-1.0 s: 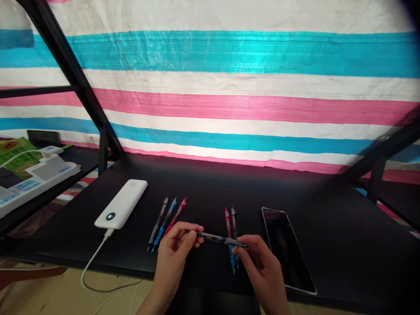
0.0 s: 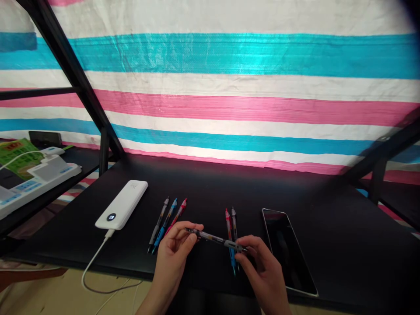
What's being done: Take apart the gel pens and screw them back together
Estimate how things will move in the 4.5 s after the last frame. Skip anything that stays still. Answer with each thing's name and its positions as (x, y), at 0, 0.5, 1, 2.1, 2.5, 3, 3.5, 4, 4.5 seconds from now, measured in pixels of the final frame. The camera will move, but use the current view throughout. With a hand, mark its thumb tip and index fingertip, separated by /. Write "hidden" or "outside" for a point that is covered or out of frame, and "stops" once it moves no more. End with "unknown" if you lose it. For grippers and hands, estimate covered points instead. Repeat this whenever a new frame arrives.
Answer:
black gel pen with grey grip: (215, 239) (215, 239) (216, 240) (194, 238) (196, 239) (193, 231) (175, 212) (182, 223) (179, 224)
left hand: (197, 233)/(195, 226) (196, 232)/(194, 227) (199, 233)/(198, 227) (191, 217)/(183, 202) (197, 215)/(191, 201) (196, 211)/(191, 195) (178, 193)/(174, 181) (188, 207)/(194, 193) (210, 236)/(224, 229)
right hand: (237, 250)/(237, 246) (236, 249)/(236, 244) (240, 247)/(235, 256) (255, 242)/(239, 249) (250, 243)/(239, 250) stops

